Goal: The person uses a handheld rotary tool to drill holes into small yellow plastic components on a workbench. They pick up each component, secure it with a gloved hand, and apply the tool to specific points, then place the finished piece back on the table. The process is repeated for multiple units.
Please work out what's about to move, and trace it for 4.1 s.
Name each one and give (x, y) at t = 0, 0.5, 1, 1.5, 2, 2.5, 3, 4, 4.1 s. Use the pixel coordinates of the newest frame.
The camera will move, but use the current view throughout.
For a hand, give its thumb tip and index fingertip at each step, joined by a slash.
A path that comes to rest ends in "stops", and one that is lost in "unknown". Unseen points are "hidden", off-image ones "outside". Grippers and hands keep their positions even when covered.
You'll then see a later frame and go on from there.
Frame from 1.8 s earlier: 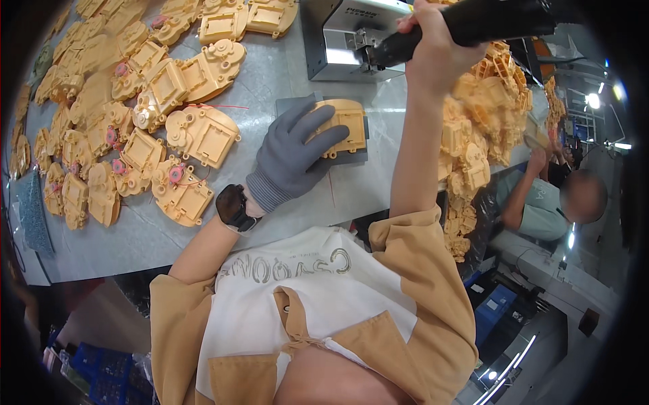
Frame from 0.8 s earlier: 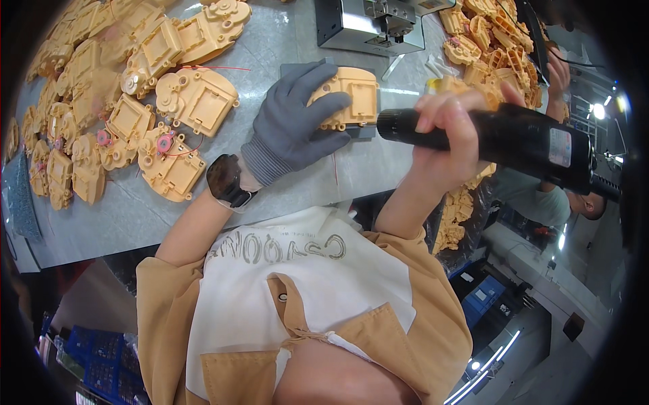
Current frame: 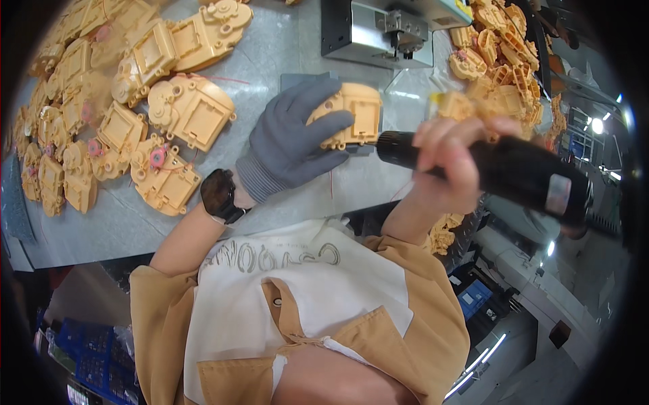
black electric screwdriver: (487, 168) (514, 97) (481, 181) (455, 190) (457, 190) (454, 190) (448, 186) (404, 201) (402, 207)
left hand: (334, 153)/(348, 118) (333, 152)/(349, 116) (339, 152)/(336, 91) stops
right hand: (464, 143)/(512, 119) (502, 57)/(537, 64) (489, 174)/(541, 134) (453, 184)/(507, 141) (450, 179)/(501, 135) (444, 175)/(496, 131) (406, 159)/(477, 132) (365, 182)/(459, 142) (356, 183)/(443, 141)

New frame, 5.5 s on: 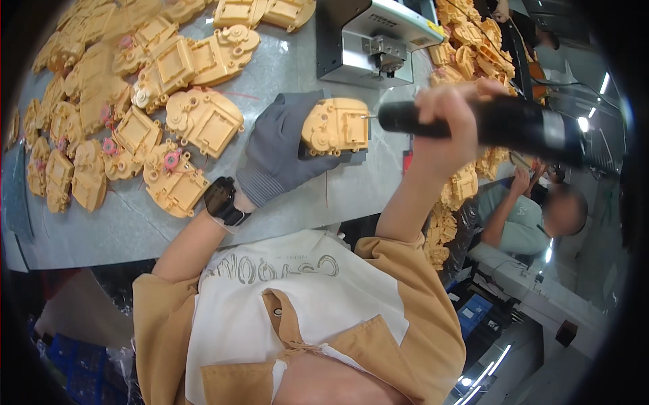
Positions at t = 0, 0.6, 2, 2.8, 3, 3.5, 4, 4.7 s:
black electric screwdriver: (482, 122) (447, 89) (453, 163) (459, 202) (463, 205) (462, 208) (462, 211) (476, 177)
yellow plastic housing: (336, 126) (335, 124) (146, 304) hidden hidden hidden hidden hidden
yellow plastic housing: (175, 180) (175, 180) (175, 180) (184, 210) (328, 150) (366, 122) (356, 124) (344, 123)
left hand: (331, 154)/(319, 92) (330, 155)/(323, 95) (137, 316)/(138, 304) (210, 213)/(178, 184) (304, 171)/(317, 125) (363, 142)/(383, 96) (343, 150)/(371, 101) (364, 156)/(401, 108)
right hand: (448, 82)/(484, 65) (392, 63)/(440, 43) (467, 158)/(475, 139) (470, 198)/(485, 178) (471, 201)/(489, 177) (465, 204)/(481, 179) (462, 204)/(477, 180) (471, 150)/(490, 155)

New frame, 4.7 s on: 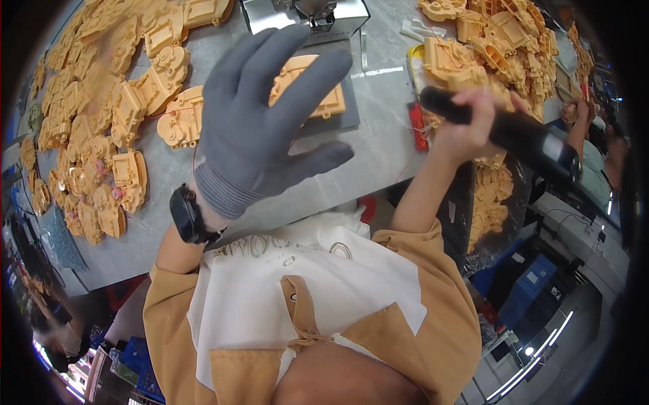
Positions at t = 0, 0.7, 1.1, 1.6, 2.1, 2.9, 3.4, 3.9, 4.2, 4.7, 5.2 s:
black electric screwdriver: (504, 129) (484, 162) (454, 162) (441, 174) (433, 181) (387, 177) (324, 183) (299, 171) (324, 137) (455, 151) outside
left hand: (327, 132)/(339, 58) (310, 166)/(291, 111) (310, 176)/(301, 157) (308, 188)/(288, 171) (308, 191)/(292, 178) (297, 169)/(251, 98) (307, 137)/(267, 76) (305, 135)/(273, 73) (303, 138)/(277, 76) (310, 136)/(266, 79) (300, 149)/(249, 82)
right hand: (487, 89)/(520, 93) (516, 165)/(549, 113) (501, 168)/(534, 98) (487, 182)/(523, 91) (471, 188)/(511, 78) (374, 163)/(467, 57) (316, 162)/(326, 64) (283, 147)/(282, 45) (283, 109)/(286, 47) (457, 105)/(487, 74) unknown

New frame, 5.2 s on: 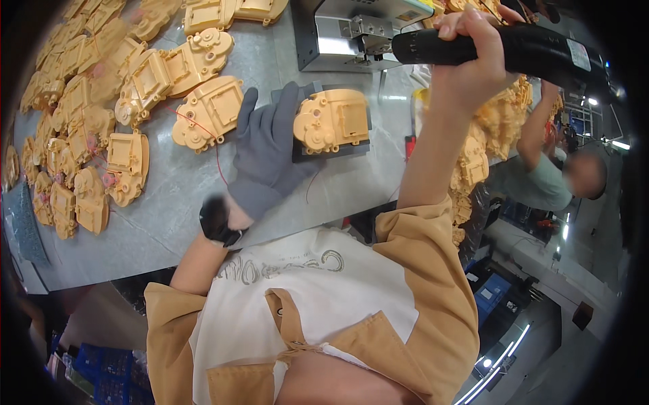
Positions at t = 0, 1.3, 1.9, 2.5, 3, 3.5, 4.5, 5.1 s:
black electric screwdriver: (497, 51) (473, 154) (479, 165) (480, 162) (481, 160) (475, 167) (454, 146) (502, 83)
left hand: (322, 164)/(302, 93) (333, 156)/(331, 105) (357, 157)/(345, 147) (358, 151)/(357, 140) (361, 154)/(361, 140) (325, 153)/(334, 100) (332, 148)/(355, 130) (183, 156)/(240, 51)
right hand: (479, 12)/(503, 4) (457, 134)/(485, 94) (474, 154)/(506, 110) unknown

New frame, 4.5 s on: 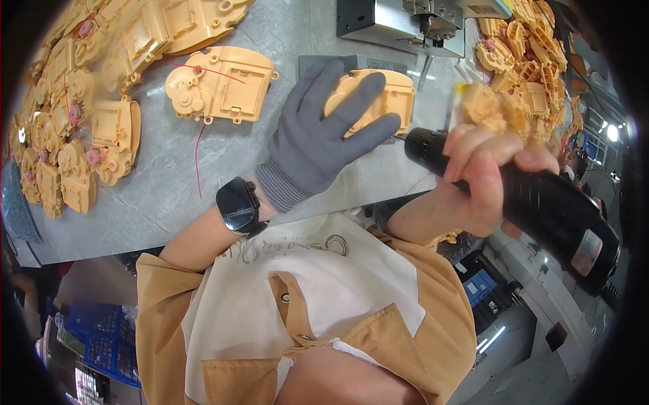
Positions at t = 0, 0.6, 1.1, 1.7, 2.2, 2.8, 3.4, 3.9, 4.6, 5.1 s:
black electric screwdriver: (514, 190) (564, 120) (567, 94) (557, 59) (536, 171) (529, 105) (520, 94) (511, 228) (485, 205) (484, 203)
yellow plastic housing: (371, 102) (371, 102) (371, 102) (371, 102) (371, 102) (371, 102) (371, 102) (358, 120) hidden hidden
yellow plastic housing: (78, 177) (78, 177) (78, 177) (78, 177) (78, 177) (78, 177) (78, 177) (78, 177) (67, 178) (120, 196)
left hand: (358, 133)/(391, 120) (164, 181)/(263, 2) (186, 60)/(309, 23) (195, 33)/(301, 25) (230, 35)/(309, 30) (205, 32)/(301, 18) (311, 94)/(323, 26) (332, 166)/(289, 67) (93, 162)/(67, 142) (93, 189)/(94, 191)
right hand: (486, 175)/(539, 152) (595, 133)/(603, 119) unknown

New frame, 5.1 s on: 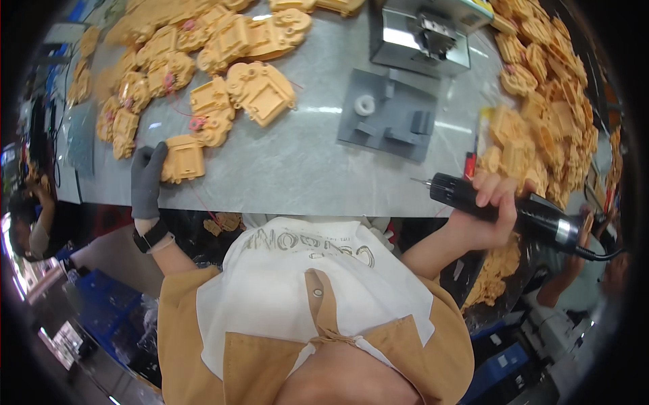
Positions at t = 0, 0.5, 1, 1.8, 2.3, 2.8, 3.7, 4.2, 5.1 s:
black electric screwdriver: (505, 209) (503, 224) (500, 214) (500, 227) (498, 223) (556, 89) (511, 136) (496, 145) (464, 125)
yellow plastic housing: (182, 159) (183, 148) (203, 167) (417, 122) (399, 109) (383, 114) stops
left hand: (162, 146)/(161, 150) (150, 127)/(140, 122) (214, 183)/(195, 143) (404, 177)/(429, 98) (400, 153)/(424, 92) (386, 145)/(408, 92) (367, 153)/(364, 106) (360, 150)/(367, 124) (355, 151)/(363, 128)
right hand: (513, 202)/(531, 174) (509, 213)/(525, 195) (508, 203)/(522, 182) (511, 220)/(523, 198) (507, 212)/(519, 188) (555, 63)/(572, 55) (527, 117)/(558, 72) (520, 133)/(554, 75) (519, 135)/(522, 40)

